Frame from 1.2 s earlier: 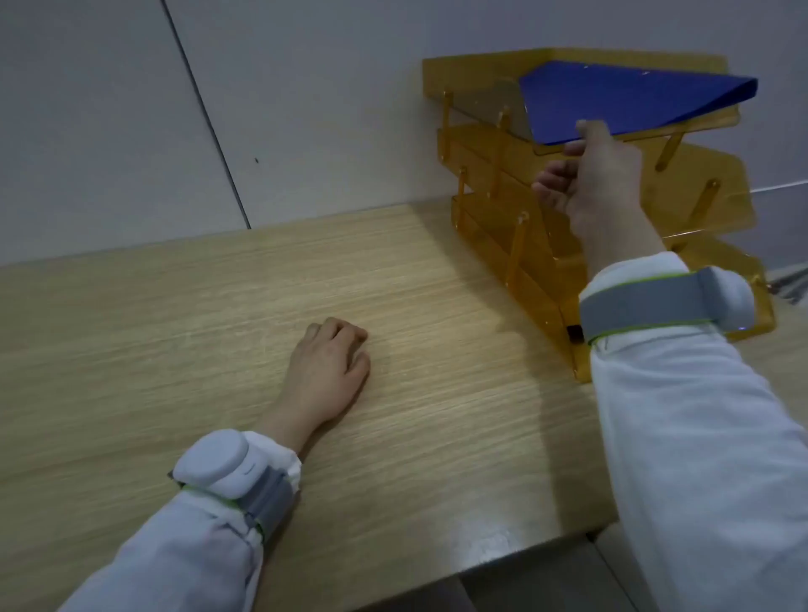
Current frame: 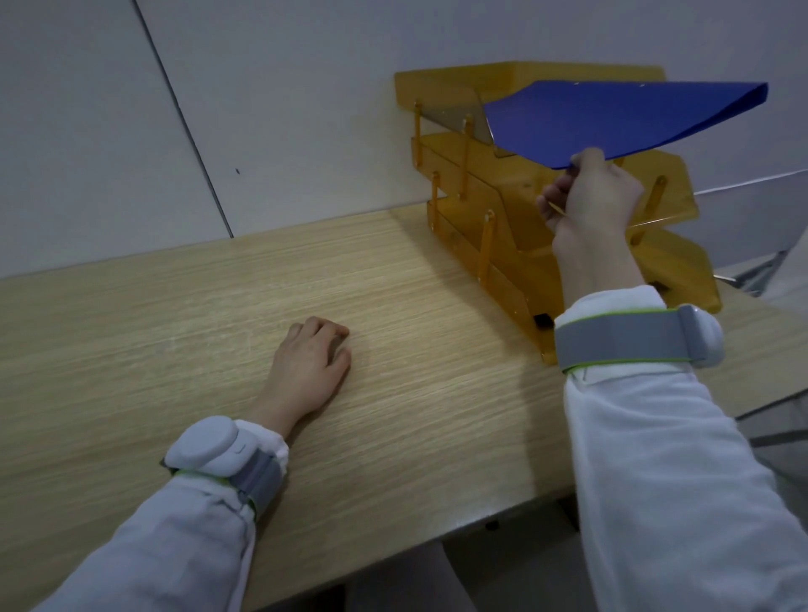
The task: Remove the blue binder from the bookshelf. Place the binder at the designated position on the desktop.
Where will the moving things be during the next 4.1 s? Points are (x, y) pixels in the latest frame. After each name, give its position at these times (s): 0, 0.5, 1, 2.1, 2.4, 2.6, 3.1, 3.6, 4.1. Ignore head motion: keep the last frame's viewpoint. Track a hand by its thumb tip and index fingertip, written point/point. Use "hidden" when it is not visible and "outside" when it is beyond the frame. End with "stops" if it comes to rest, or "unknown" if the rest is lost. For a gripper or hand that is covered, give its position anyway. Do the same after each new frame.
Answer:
blue binder: (609, 116) (641, 137) (669, 171) (605, 211) (553, 190) (490, 192) (327, 219) (310, 278) (334, 288)
left hand: (347, 344)/(346, 328) (347, 342)/(346, 329) (545, 258)/(563, 263) (510, 272)/(513, 244) (451, 263)/(473, 240) (385, 263)/(400, 234) (216, 290)/(224, 281) (231, 313)/(231, 304) (271, 314)/(257, 316)
right hand: (574, 159)/(567, 163) (625, 189)/(616, 196) (652, 262)/(652, 278) (663, 298)/(659, 307) (623, 277)/(665, 252) (594, 260)/(627, 243) (463, 238)/(473, 236) (401, 263)/(411, 264) (415, 263)/(421, 269)

